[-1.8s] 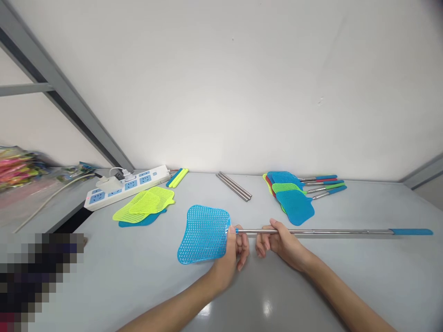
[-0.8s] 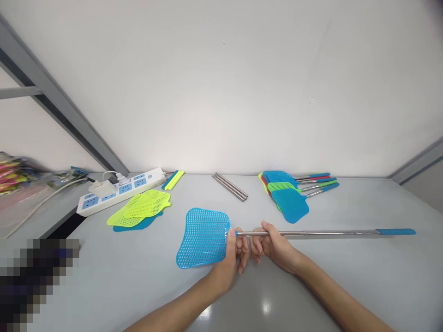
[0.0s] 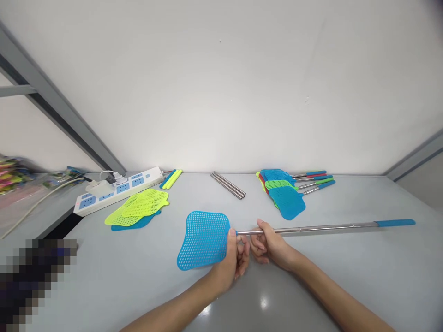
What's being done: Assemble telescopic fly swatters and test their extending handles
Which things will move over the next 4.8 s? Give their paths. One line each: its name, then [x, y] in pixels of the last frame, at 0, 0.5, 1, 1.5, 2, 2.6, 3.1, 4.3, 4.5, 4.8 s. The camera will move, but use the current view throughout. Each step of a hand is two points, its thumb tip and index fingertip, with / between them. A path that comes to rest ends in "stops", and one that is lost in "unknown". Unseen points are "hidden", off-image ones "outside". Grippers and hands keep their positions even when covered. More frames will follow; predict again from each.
blue telescopic fly swatter: [293, 230] [291, 229] [300, 226] [302, 218] [302, 221] [301, 221] [301, 220] [283, 206] [284, 207] [281, 211]
left hand: [233, 229]/[249, 256] [228, 223]/[243, 250] [224, 214]/[230, 231] [217, 206]/[220, 206] [226, 212]/[230, 211] [232, 218]/[232, 212] [234, 219]/[234, 215] [212, 201]/[201, 185] [210, 204]/[195, 181] [217, 208]/[218, 191]
right hand: [257, 220]/[263, 247] [254, 220]/[258, 243] [263, 211]/[267, 230] [269, 207]/[274, 225] [265, 210]/[265, 229] [267, 214]/[272, 235] [267, 213]/[271, 235] [284, 200]/[293, 216] [283, 200]/[291, 217] [276, 203]/[285, 221]

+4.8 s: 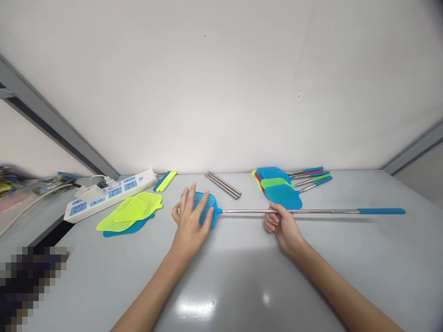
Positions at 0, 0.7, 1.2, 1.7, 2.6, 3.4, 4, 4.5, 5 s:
blue telescopic fly swatter: [276, 211] [276, 213] [273, 218] [280, 219] [279, 220] [277, 223] [275, 224] [275, 224] [273, 221]
left hand: [211, 211]/[212, 193] [237, 238]/[231, 247] [238, 246]/[229, 256] [242, 244]/[234, 258] [242, 245]/[232, 260] [242, 244]/[233, 261] [241, 244]/[233, 262] [242, 244]/[234, 262] [241, 241]/[233, 259]
right hand: [271, 203]/[281, 221] [282, 197]/[290, 213] [291, 191]/[297, 201] [299, 194]/[306, 211] [297, 198]/[301, 215] [294, 199]/[298, 218] [291, 201]/[295, 220] [291, 200]/[296, 219] [288, 197]/[295, 210]

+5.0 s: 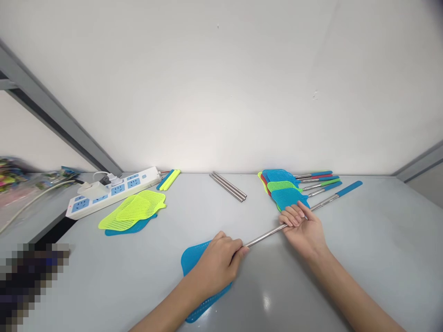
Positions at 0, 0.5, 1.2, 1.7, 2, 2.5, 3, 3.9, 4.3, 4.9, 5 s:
blue telescopic fly swatter: [281, 227] [282, 226] [283, 230] [283, 229] [282, 229] [279, 231] [278, 231] [273, 219] [274, 221] [279, 221] [280, 221]
left hand: [247, 247]/[238, 265] [245, 247]/[237, 262] [245, 249]/[239, 268] [245, 249]/[237, 268] [244, 248]/[236, 269] [244, 247]/[235, 268] [243, 246]/[235, 267] [244, 238]/[236, 254] [245, 242]/[236, 254] [245, 245]/[238, 254] [245, 245]/[240, 253]
right hand: [297, 203]/[304, 216] [306, 199]/[315, 214] [310, 200]/[317, 217] [309, 200]/[315, 218] [310, 201]/[314, 219] [301, 205]/[305, 225] [299, 207]/[302, 227] [302, 195]/[302, 195] [304, 195]/[305, 195] [313, 192]/[317, 207] [314, 192]/[319, 207]

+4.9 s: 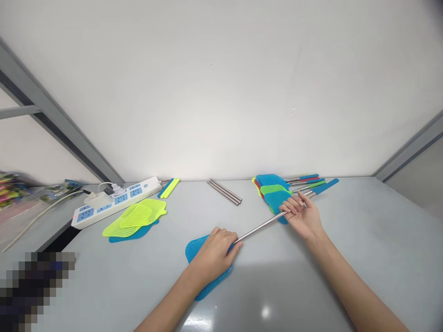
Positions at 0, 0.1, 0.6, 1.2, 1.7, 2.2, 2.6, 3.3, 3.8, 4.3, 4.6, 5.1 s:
blue telescopic fly swatter: [271, 220] [271, 220] [271, 221] [272, 224] [270, 225] [271, 228] [268, 233] [262, 226] [263, 227] [264, 231] [263, 232] [264, 236]
left hand: [241, 243]/[235, 253] [241, 243]/[237, 252] [241, 243]/[235, 254] [240, 240]/[233, 255] [239, 240]/[232, 254] [238, 240]/[227, 254] [239, 241]/[228, 256] [240, 239]/[235, 254] [242, 242]/[239, 255] [242, 244]/[238, 261] [240, 244]/[236, 260] [239, 245]/[235, 263]
right hand: [299, 193]/[304, 206] [300, 193]/[305, 206] [299, 196]/[305, 210] [296, 198]/[304, 213] [295, 200]/[303, 214] [294, 204]/[300, 221] [285, 210]/[292, 226] [282, 205]/[288, 212] [279, 204]/[286, 216] [280, 206]/[287, 222] [279, 208]/[286, 225] [278, 212]/[287, 231]

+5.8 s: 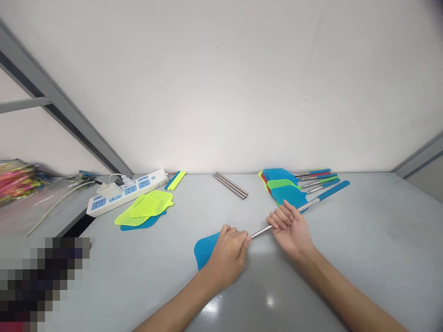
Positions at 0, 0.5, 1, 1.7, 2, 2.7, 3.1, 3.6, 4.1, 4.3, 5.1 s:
blue telescopic fly swatter: [276, 225] [266, 222] [276, 232] [273, 234] [267, 231] [268, 225] [272, 229] [274, 234] [274, 234] [274, 234] [262, 225]
left hand: [248, 238]/[245, 255] [248, 234]/[245, 247] [251, 242]/[250, 256] [253, 242]/[249, 258] [252, 238]/[247, 252] [249, 236]/[247, 240] [247, 241]/[242, 252] [252, 246]/[243, 260] [253, 246]/[243, 263] [254, 247]/[244, 263] [244, 234]/[238, 245]
right hand: [285, 203]/[293, 221] [286, 203]/[291, 206] [294, 209]/[301, 228] [291, 210]/[297, 230] [286, 209]/[293, 225] [287, 205]/[291, 212] [289, 206]/[297, 221] [290, 208]/[299, 225] [291, 209]/[298, 229] [290, 209]/[297, 228] [301, 199]/[306, 207]

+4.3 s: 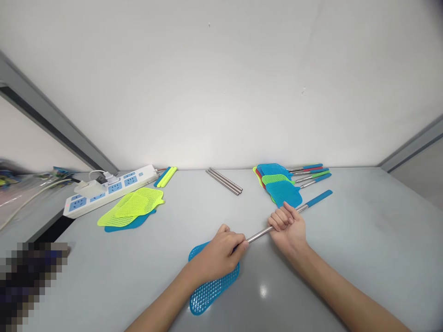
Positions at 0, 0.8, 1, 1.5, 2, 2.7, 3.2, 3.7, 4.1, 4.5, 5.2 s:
blue telescopic fly swatter: [269, 229] [256, 220] [256, 218] [257, 218] [257, 216] [258, 216] [258, 217] [257, 220] [256, 221] stops
left hand: [248, 243]/[238, 260] [239, 231]/[233, 242] [237, 228]/[232, 238] [238, 229]/[232, 238] [236, 227]/[230, 238] [236, 228]/[232, 238] [236, 228]/[231, 238] [237, 230]/[233, 240] [237, 230]/[233, 240] [240, 231]/[233, 242] [236, 227]/[232, 238]
right hand: [285, 204]/[291, 222] [295, 194]/[299, 202] [297, 193]/[303, 202] [298, 192]/[304, 200] [329, 183]/[310, 192] [333, 185]/[318, 198] [331, 187]/[316, 201] [332, 189]/[316, 203] stops

